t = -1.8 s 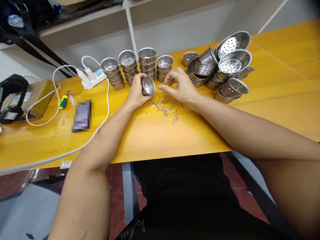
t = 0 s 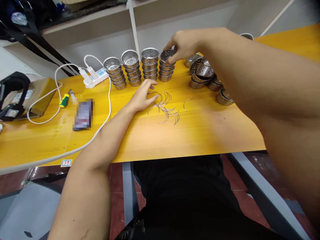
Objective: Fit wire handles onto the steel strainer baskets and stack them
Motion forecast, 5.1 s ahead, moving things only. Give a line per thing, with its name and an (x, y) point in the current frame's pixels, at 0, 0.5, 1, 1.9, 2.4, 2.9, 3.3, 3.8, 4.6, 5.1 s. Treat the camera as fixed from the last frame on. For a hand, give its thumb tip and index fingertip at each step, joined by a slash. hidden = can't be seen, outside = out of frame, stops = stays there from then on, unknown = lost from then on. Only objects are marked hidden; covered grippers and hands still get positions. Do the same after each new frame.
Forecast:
small steel strainer basket: (192, 61) (189, 50) (187, 40) (155, 87) (157, 88) (157, 88) (155, 86) (153, 85) (173, 43) (167, 51)
left hand: (155, 97)/(157, 86) (155, 97)/(157, 87) (155, 98)/(157, 87) (161, 100)/(158, 79) (161, 99)/(158, 80) (161, 100)/(158, 81) (159, 98)/(157, 78) (161, 96)/(153, 77) (155, 97)/(156, 84) (155, 98)/(156, 86)

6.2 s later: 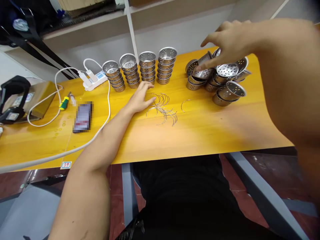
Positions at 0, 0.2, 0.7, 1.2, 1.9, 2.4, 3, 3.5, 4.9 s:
small steel strainer basket: (206, 59) (208, 60) (202, 66) (176, 81) (157, 91) (158, 93) (158, 93) (158, 89) (156, 86)
small steel strainer basket: (202, 70) (201, 70) (197, 72) (170, 83) (152, 95) (153, 96) (154, 96) (151, 93) (150, 90)
small steel strainer basket: (197, 79) (197, 79) (197, 79) (197, 79) (197, 79) (209, 65) (228, 61) stops
small steel strainer basket: hidden hidden hidden hidden hidden (199, 61) (213, 54) stops
pile of steel strainers: (229, 72) (229, 72) (229, 72) (229, 72) (229, 72) (231, 67) (251, 64) (253, 66) (253, 66)
shallow perforated steel strainer: (190, 67) (190, 67) (190, 67) (190, 67) (190, 67) (209, 58) (225, 54) (228, 53) (228, 53)
left hand: (153, 99)/(154, 88) (153, 99)/(154, 89) (152, 99)/(154, 89) (165, 109)/(160, 78) (157, 102)/(156, 84) (157, 104)/(158, 87) (157, 105)/(158, 87) (161, 100)/(155, 80) (159, 98)/(156, 77)
right hand: (198, 73)/(199, 45) (194, 81)/(196, 47) (186, 82)/(192, 67) (163, 96)/(164, 77) (172, 82)/(167, 76) (172, 80)/(177, 78) (189, 76)/(196, 72) (178, 76)/(172, 74) (162, 94)/(165, 101)

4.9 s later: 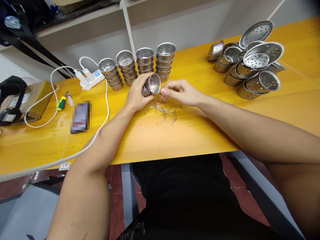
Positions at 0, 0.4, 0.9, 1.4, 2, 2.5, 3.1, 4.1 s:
small steel strainer basket: (154, 84) (152, 83) (158, 82) (183, 32) (166, 44) stops
left hand: (158, 96)/(154, 74) (156, 97)/(150, 76) (160, 101)/(154, 77) (159, 101)/(151, 82) (157, 95)/(146, 76) (157, 95)/(146, 76) (155, 102)/(152, 83) (155, 98)/(147, 79)
right hand: (160, 92)/(163, 99) (160, 103)/(162, 99) (160, 94)/(160, 94) (182, 43)/(179, 47) (165, 54)/(166, 54) (159, 79)/(155, 78) (150, 100)/(153, 92) (155, 98)/(154, 89)

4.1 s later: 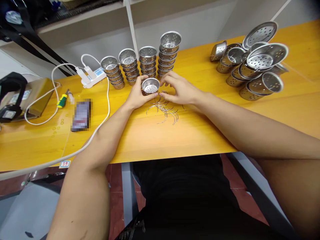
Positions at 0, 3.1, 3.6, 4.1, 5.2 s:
small steel strainer basket: (150, 87) (147, 47) stops
small steel strainer basket: (233, 57) hidden (213, 65) (178, 78) (156, 87)
small steel strainer basket: (224, 67) hidden (207, 73) (170, 82) (148, 89)
left hand: (157, 97)/(148, 78) (155, 98)/(156, 90) (155, 99)/(156, 90) (163, 99)/(159, 74) (163, 99)/(156, 80)

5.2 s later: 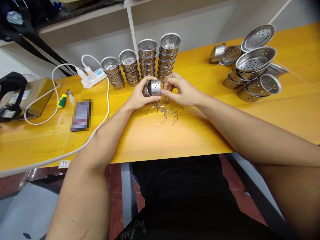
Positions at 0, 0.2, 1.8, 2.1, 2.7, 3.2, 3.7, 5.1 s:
small steel strainer basket: (155, 87) (155, 88) (148, 44) (123, 47) (128, 56) (127, 53) stops
left hand: (163, 99)/(156, 81) (162, 99)/(156, 81) (151, 87)/(152, 83) (154, 93)/(153, 85) (157, 96)/(154, 87) (156, 98)/(150, 81) (157, 98)/(150, 81) (157, 101)/(148, 80)
right hand: (159, 94)/(164, 92) (161, 97)/(164, 93) (146, 68)/(137, 34) (129, 66)/(114, 39) (128, 73)/(126, 54) (131, 58)/(124, 55) (155, 98)/(150, 99) (151, 97)/(153, 92)

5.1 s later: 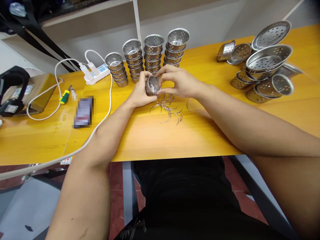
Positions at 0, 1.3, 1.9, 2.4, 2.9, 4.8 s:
small steel strainer basket: (153, 85) (111, 55) stops
left hand: (161, 99)/(152, 78) (121, 63)/(108, 48) (124, 62)/(113, 54) (124, 66)/(114, 59) (154, 65)/(147, 84) (161, 91)/(149, 96)
right hand: (155, 95)/(158, 89) (161, 102)/(162, 97) (159, 101)/(161, 96) (159, 105)/(161, 99) (159, 102)/(161, 99) (211, 65)/(230, 53)

